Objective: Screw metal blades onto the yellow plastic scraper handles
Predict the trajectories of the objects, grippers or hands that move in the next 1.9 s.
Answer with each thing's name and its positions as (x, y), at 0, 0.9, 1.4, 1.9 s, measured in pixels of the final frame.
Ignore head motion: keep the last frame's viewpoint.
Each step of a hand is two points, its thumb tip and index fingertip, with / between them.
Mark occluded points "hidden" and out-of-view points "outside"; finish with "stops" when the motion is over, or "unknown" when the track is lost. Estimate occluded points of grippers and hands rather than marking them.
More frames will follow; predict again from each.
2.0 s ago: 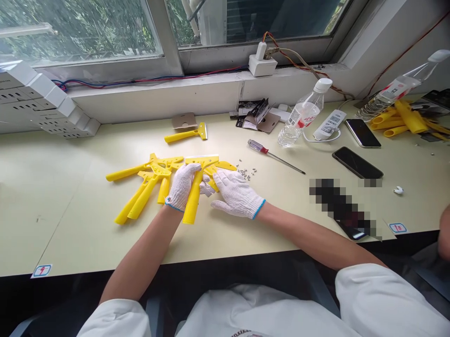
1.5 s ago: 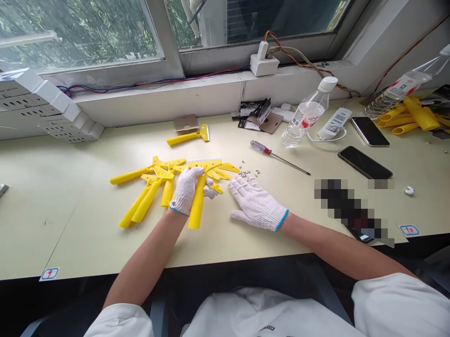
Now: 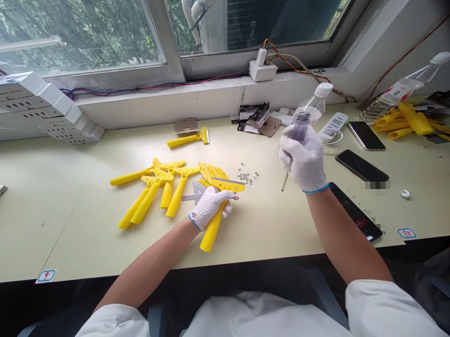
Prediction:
red-handled screwdriver: (293, 154) (294, 178) (293, 179) (269, 164)
flat metal blade: (229, 182) (236, 189) (233, 187) (227, 184)
left hand: (236, 195)/(235, 199) (242, 205)/(237, 211) (240, 200)/(238, 204) (234, 190)/(233, 194)
right hand: (283, 141)/(285, 137) (329, 161)/(308, 173) (337, 164)/(305, 164) (271, 143)/(287, 148)

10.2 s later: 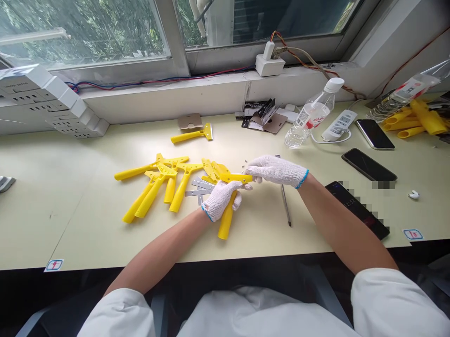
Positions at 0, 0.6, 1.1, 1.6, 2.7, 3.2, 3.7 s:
yellow plastic scraper handle: (229, 208) (229, 212) (230, 213) (230, 213) (191, 194) stops
yellow scraper with blade: (193, 135) (193, 135) (193, 135) (193, 135) (194, 134) (194, 128) (241, 207)
red-handled screwdriver: (283, 192) (283, 192) (283, 192) (283, 192) (282, 187) (292, 172) (305, 153)
left hand: (245, 182)/(248, 185) (251, 190)/(254, 182) (246, 191)/(247, 200) (250, 193)/(249, 197) (197, 150)/(190, 139) (196, 132)/(197, 126) (253, 192)/(250, 183)
right hand: (256, 150)/(259, 173) (253, 164)/(262, 176) (247, 161)/(243, 161) (249, 186)/(251, 188) (270, 155)/(283, 162) unknown

